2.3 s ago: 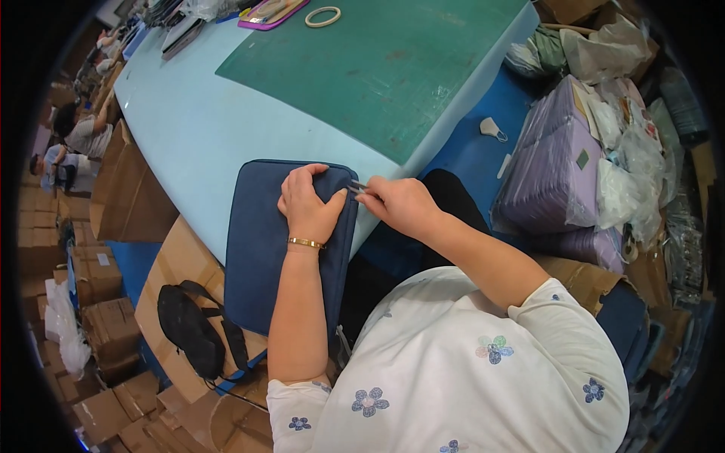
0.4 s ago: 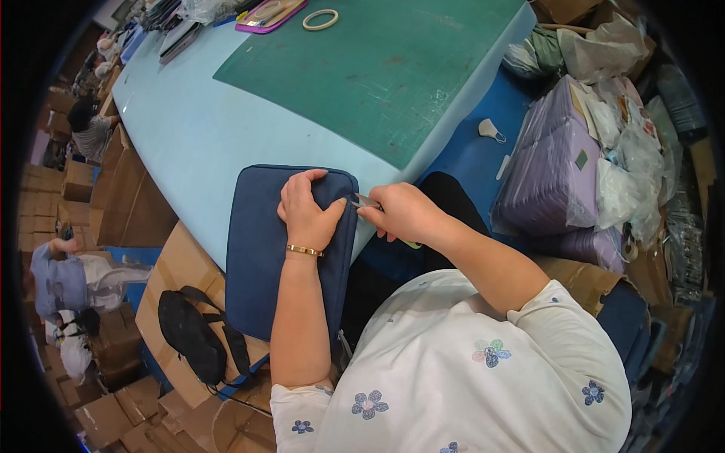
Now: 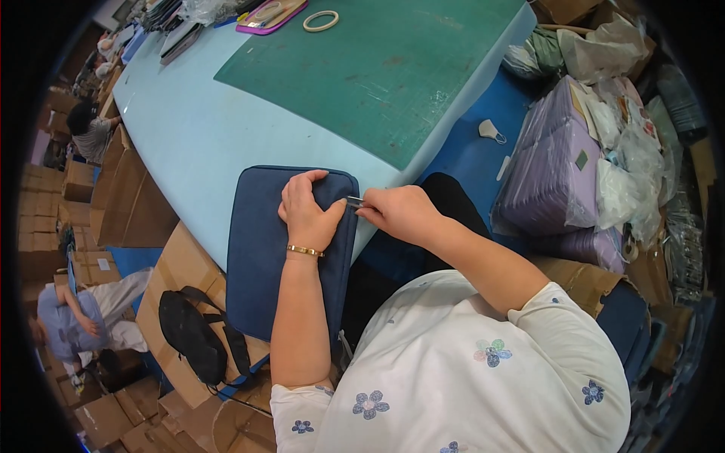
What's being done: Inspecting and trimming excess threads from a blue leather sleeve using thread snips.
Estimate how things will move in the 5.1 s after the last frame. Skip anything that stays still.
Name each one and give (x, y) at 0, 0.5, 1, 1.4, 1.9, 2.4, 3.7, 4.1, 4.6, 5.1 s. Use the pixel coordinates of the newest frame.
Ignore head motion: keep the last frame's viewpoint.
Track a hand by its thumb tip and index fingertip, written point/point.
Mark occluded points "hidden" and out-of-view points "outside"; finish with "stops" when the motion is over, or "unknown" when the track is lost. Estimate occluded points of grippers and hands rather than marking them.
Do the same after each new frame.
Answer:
navy blue sleeve: (289, 253) (289, 252) (289, 252) (289, 252) (288, 253) (289, 257) (393, 273) (373, 276) (385, 281) (395, 264)
yellow-green thread snips: (364, 204) (378, 217) (379, 218) (372, 206) (375, 206) (378, 253) (389, 225) (387, 255) (398, 250) (435, 303)
right hand: (362, 210)/(374, 205) (359, 211)/(378, 224) (359, 211)/(380, 223) (360, 214)/(376, 217) (365, 215)/(376, 215) (353, 249)/(373, 241) (391, 251)/(382, 229) (390, 274)/(379, 256) (399, 271)/(390, 252) (403, 295)/(412, 297)

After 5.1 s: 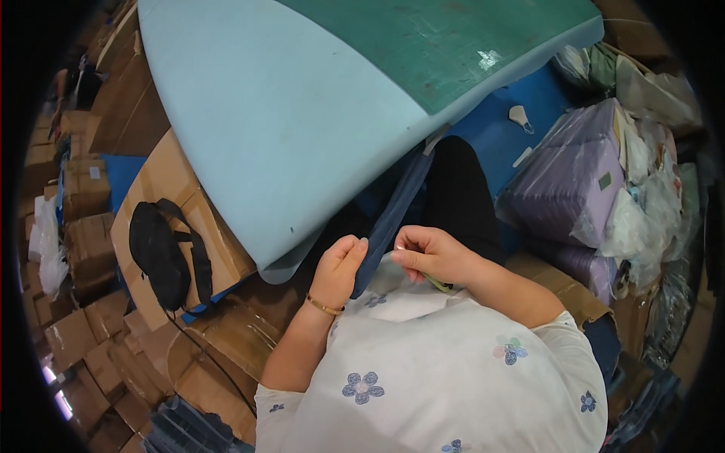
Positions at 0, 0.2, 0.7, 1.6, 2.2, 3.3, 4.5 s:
yellow-green thread snips: (425, 273) (417, 276) (410, 276) (405, 272) (403, 266) (406, 244) (403, 274)
left hand: (363, 240)/(359, 262) (364, 244)/(362, 265) (362, 245)/(364, 265) (361, 242)/(365, 260) (362, 240)/(369, 253) (377, 225)/(384, 240) (358, 244)/(363, 262)
right hand: (393, 254)/(402, 259) (388, 256)/(392, 265) (382, 272)/(386, 279) (379, 271)/(384, 278) (379, 267)/(388, 274) (385, 229)/(386, 235) (374, 268)/(381, 277)

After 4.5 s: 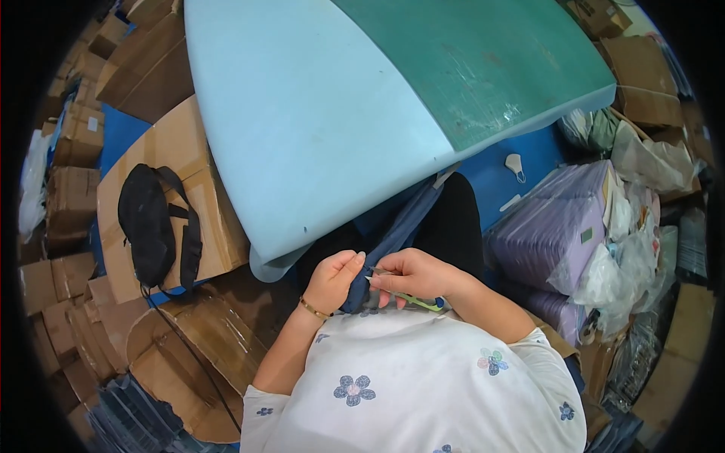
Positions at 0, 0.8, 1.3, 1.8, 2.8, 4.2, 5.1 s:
navy blue sleeve: (399, 232) (397, 233) (398, 234) (400, 234) (399, 234) (388, 235) (374, 245)
yellow-green thread snips: (400, 292) (392, 285) (401, 294) (400, 294) (383, 276) (388, 282) (402, 236)
left hand: (361, 256)/(361, 275) (357, 254)/(366, 266) (357, 258)/(362, 272) (358, 258)/(366, 269) (358, 258)/(368, 268) (354, 250)/(359, 264) (359, 243)/(355, 259)
right hand: (374, 282)/(377, 292) (368, 281)/(378, 289) (371, 282)/(377, 293) (371, 281)/(376, 292) (370, 277)/(378, 286) (368, 271)/(373, 281) (382, 226)/(385, 226)

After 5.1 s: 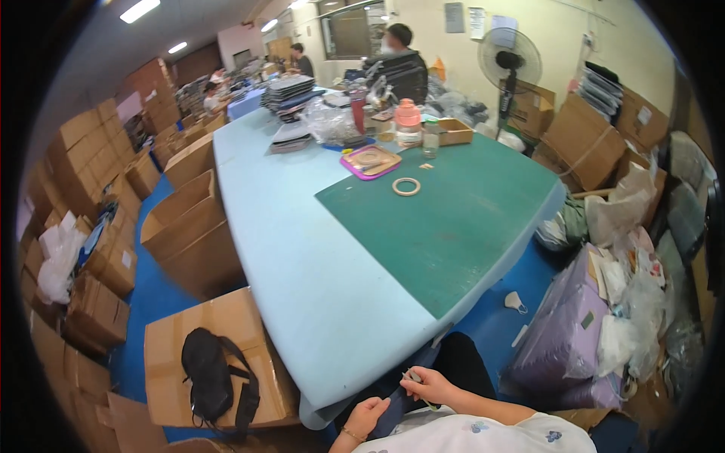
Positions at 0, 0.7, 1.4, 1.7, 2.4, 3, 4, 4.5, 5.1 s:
navy blue sleeve: (399, 399) (402, 397) (398, 399) (400, 401) (402, 400) (429, 402) (390, 416) (397, 416) (414, 405)
yellow-green thread snips: (419, 387) (420, 384) (420, 381) (421, 387) (425, 383) (441, 303) (438, 265) stops
left hand: (387, 399)/(385, 411) (393, 395)/(390, 408) (391, 394)/(390, 407) (392, 396)/(391, 409) (396, 399)/(391, 412) (401, 416)/(391, 426) (370, 416)/(365, 415) (147, 238)/(131, 232) (146, 246)/(130, 229)
right hand: (403, 383)/(405, 384) (405, 379)/(408, 380) (406, 375)/(408, 379) (407, 377)/(409, 381) (411, 377)/(413, 380) (429, 299)/(428, 290) (435, 409)/(423, 397) (452, 413)/(443, 401) (464, 407)/(457, 391)

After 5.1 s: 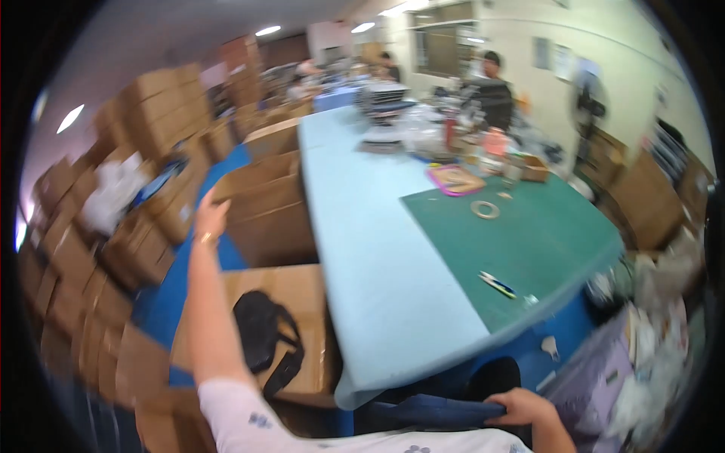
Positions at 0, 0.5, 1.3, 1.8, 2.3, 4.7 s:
navy blue sleeve: (439, 412) (432, 397) (413, 335) (403, 339) (397, 343) (396, 342)
left hand: (219, 201)/(205, 182) (219, 194)/(199, 177) (254, 232)/(250, 230) outside unknown
right hand: (485, 424)/(482, 408) (493, 409)/(484, 391) (447, 332)/(445, 323) (434, 334)/(433, 328) (426, 337)/(426, 331) (424, 340)/(425, 331)

